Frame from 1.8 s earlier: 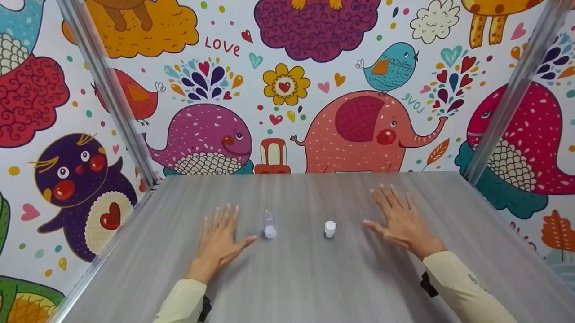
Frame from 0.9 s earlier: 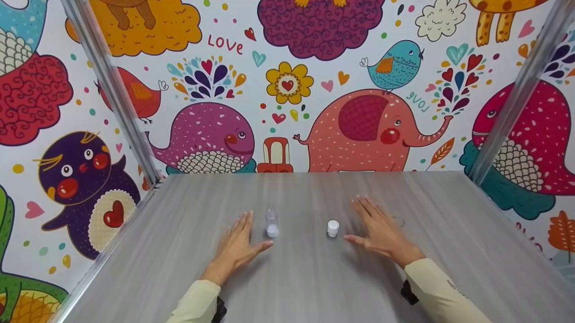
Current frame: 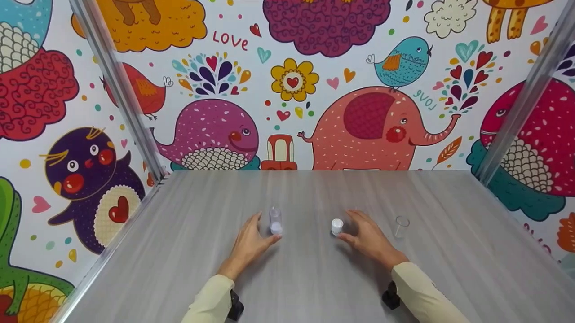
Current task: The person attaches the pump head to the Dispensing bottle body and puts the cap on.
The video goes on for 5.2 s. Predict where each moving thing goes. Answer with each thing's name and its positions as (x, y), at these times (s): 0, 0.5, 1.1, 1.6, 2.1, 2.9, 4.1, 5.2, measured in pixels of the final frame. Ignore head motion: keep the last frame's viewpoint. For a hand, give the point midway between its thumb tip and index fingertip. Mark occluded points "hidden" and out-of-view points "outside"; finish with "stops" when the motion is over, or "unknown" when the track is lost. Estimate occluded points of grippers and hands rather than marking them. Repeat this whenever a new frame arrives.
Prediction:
white pump head: (337, 227) (337, 227) (336, 226) (336, 226) (335, 225) (329, 219) (318, 208) (300, 201)
left hand: (269, 228) (273, 224) (277, 221) (280, 223) stops
right hand: (341, 228) (338, 228) (335, 231) (334, 232) (332, 231) (329, 224) (317, 213) (296, 207)

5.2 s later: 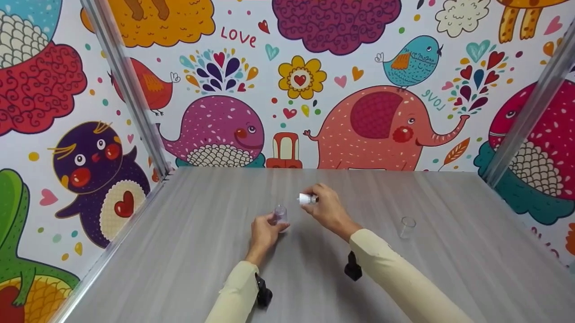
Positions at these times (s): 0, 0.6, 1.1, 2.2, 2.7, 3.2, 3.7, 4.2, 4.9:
white pump head: (306, 199) (296, 199) (289, 199) (281, 202) stops
right hand: (301, 205) (292, 205) (286, 204) (278, 205) stops

